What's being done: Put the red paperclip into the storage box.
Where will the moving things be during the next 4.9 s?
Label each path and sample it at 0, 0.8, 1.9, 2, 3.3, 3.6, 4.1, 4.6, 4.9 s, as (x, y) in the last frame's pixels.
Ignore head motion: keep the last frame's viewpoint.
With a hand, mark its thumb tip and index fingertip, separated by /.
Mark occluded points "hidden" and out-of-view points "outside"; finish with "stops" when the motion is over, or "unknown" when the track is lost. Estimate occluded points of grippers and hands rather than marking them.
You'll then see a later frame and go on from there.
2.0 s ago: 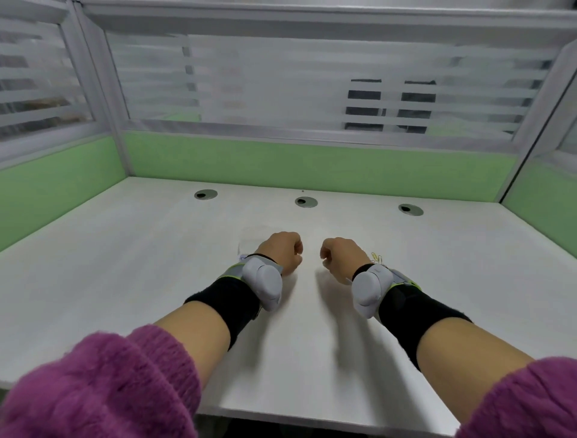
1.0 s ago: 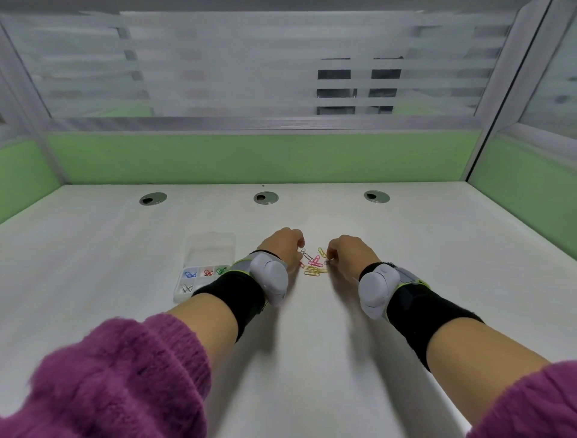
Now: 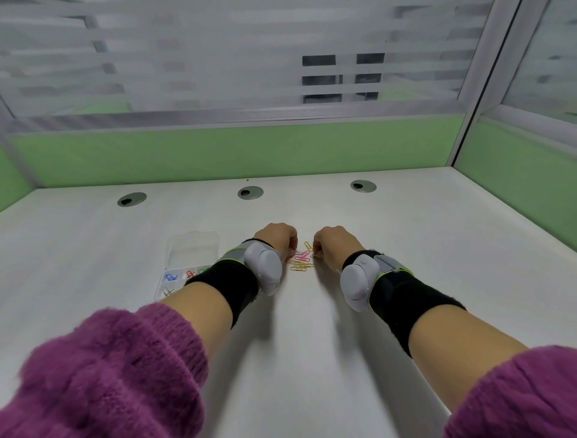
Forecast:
dark reddish metal paperclip: (297, 252) (274, 242) (179, 280) (178, 281) (168, 285) hidden hidden hidden hidden
left hand: (286, 249)/(293, 247) (260, 237)/(267, 237) (168, 279)/(175, 276) (168, 282)/(175, 277) (162, 281)/(170, 277) (149, 277)/(158, 271) (138, 282)/(146, 276) (197, 266)/(198, 257) (249, 261)/(252, 251)
right hand: (327, 249)/(321, 249) (319, 248)/(315, 248) (225, 270)/(217, 273) (223, 270)/(218, 272) (193, 272)/(190, 270) (181, 270)/(181, 269) (172, 275)/(177, 273) (234, 259)/(232, 257) (284, 254)/(282, 251)

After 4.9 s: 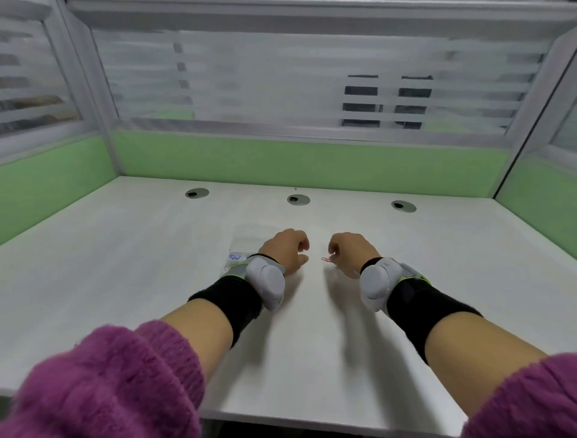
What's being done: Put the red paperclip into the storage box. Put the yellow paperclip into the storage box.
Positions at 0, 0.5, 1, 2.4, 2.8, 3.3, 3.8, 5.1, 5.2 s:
silver paperclip: (370, 256) (372, 254) (374, 253) (384, 253) (385, 255) (380, 249) (337, 244) (271, 257) (269, 257)
left hand: (303, 254)/(305, 247) (335, 255)/(336, 248) (340, 254)/(340, 248) (362, 254)/(356, 250) (362, 255)/(355, 253) (363, 240)/(362, 242) (315, 234)/(315, 239) (240, 254)/(245, 259) (238, 252)/(243, 257)
right hand: (334, 252)/(331, 250) (371, 254)/(377, 252) (382, 256)/(387, 260) (396, 258)/(398, 259) (397, 260)/(394, 265) (392, 253)/(386, 258) (353, 246)/(346, 252) (289, 255)/(284, 261) (287, 254)/(282, 260)

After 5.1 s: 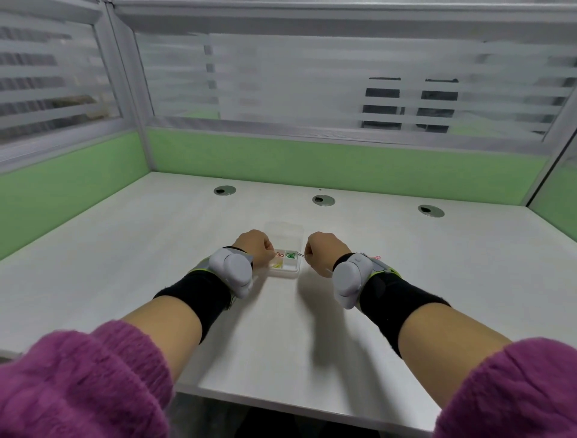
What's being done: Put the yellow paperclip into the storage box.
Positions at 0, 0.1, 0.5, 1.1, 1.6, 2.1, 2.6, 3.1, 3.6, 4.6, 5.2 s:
silver paperclip: (300, 255) (298, 254) (275, 255) hidden hidden hidden hidden hidden hidden hidden hidden
bunch of yellow paperclips: (375, 268) (375, 268) (375, 268) (375, 268) (373, 268) (370, 268) (368, 268) (365, 271) (364, 270) (302, 259) (279, 257)
pink paperclip: (355, 261) (355, 261) (355, 261) (355, 261) (355, 261) (355, 261) (355, 261) (356, 269) (351, 269) (280, 254) (261, 256)
left hand: (269, 251)/(273, 255) (267, 249)/(271, 253) (250, 247)/(251, 248) (242, 250)/(245, 250) (270, 245)/(272, 245) (332, 258)/(332, 250) (351, 264)/(353, 249) (349, 262)/(349, 262) (343, 263)/(344, 263) (271, 250)/(272, 249) (253, 253)/(252, 252)
right hand: (316, 253)/(312, 260) (314, 253)/(310, 258) (286, 252)/(284, 254) (266, 260)/(271, 261) (302, 248)/(298, 251) (365, 262)/(362, 254) (370, 270)/(369, 264) (373, 269)/(374, 270) (377, 270)/(374, 272) (312, 258)/(309, 261) (290, 254)/(288, 252)

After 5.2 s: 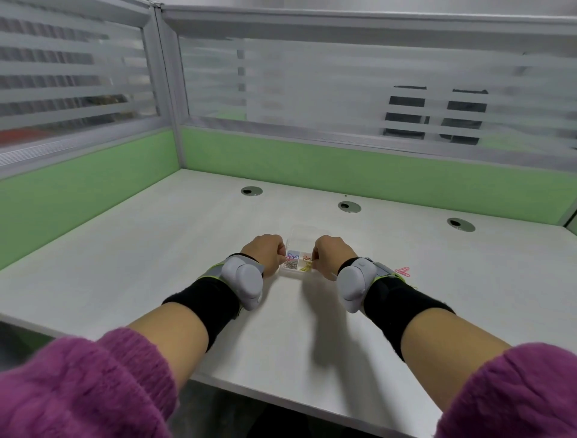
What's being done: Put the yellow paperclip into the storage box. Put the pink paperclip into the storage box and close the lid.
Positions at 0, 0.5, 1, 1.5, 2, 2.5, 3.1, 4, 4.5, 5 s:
pink paperclip: (289, 258) (289, 259) (306, 259) (322, 272) hidden hidden (319, 271) stops
yellow paperclip: hidden (412, 288) hidden hidden hidden (408, 287) (424, 278) (405, 286) (354, 270) (335, 267)
bunch of pink paperclips: (403, 272) (403, 272) (403, 272) (403, 272) (403, 272) (403, 272) (405, 269) (391, 275) (331, 255) (312, 259)
left hand: (282, 254)/(281, 253) (282, 254)/(281, 252) (298, 255)/(298, 254) (318, 264)/(317, 261) (366, 269)/(365, 259) (381, 274)/(380, 265) (405, 270)/(398, 261) (381, 271)/(379, 270) (323, 254)/(321, 253) (304, 259)/(304, 257)
right hand: (319, 258)/(316, 257) (311, 259)/(312, 258) (327, 258)/(326, 258) (352, 264)/(348, 266) (410, 280)/(405, 272) (411, 282)/(409, 282) (429, 277)/(424, 278) (411, 283)/(405, 284) (359, 268)/(357, 270) (342, 263)/(340, 265)

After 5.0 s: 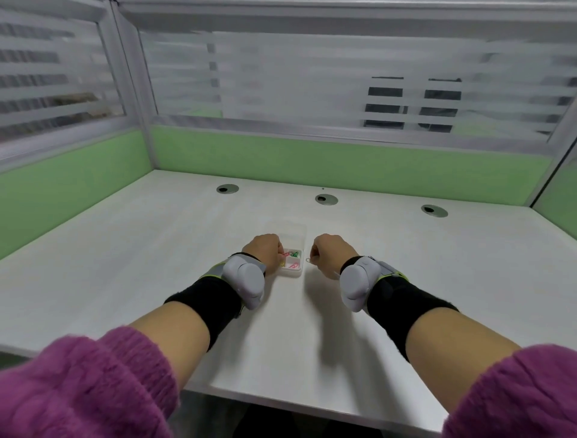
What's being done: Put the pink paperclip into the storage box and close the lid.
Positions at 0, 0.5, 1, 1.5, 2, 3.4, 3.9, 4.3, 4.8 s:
yellow paperclip: (308, 260) (292, 257) (280, 258) hidden hidden hidden hidden hidden hidden
bunch of pink paperclips: (288, 254) (278, 252) (268, 251) (281, 251) (298, 260) (293, 263) (293, 263) (293, 263) hidden
left hand: (279, 254)/(279, 253) (269, 251)/(269, 249) (262, 250)/(261, 249) (273, 250)/(275, 250) (293, 258)/(291, 257) (264, 238)/(253, 231) (266, 218)/(259, 224) (265, 233)/(265, 237) (261, 255)/(264, 254)
right hand: (317, 256)/(315, 258) (301, 254)/(299, 255) (286, 254)/(288, 254) (298, 249)/(304, 254) (316, 253)/(317, 257) (308, 235)/(315, 228) (299, 219)/(303, 215) (293, 238)/(291, 241) (293, 261)/(288, 252)

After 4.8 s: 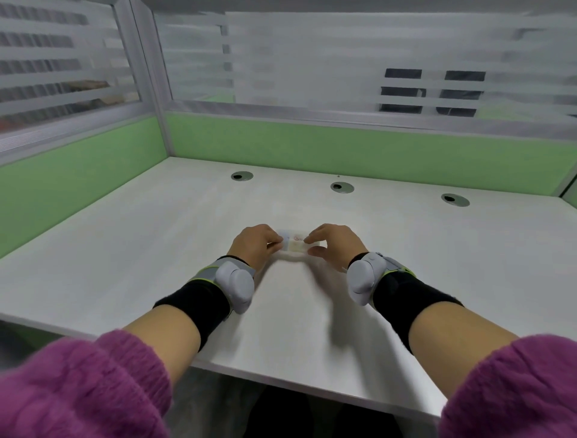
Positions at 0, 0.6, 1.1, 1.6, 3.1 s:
clear plastic storage box: (295, 244) (295, 246) (294, 243) (329, 226) (397, 190)
left hand: (278, 242)/(280, 241) (280, 243)/(279, 239) (279, 234)/(271, 225) (306, 215)/(298, 210) (367, 187)/(359, 185)
right hand: (310, 249)/(304, 240) (308, 252)/(306, 237) (294, 262)/(307, 237) (328, 243)/(336, 221) (395, 206)/(400, 185)

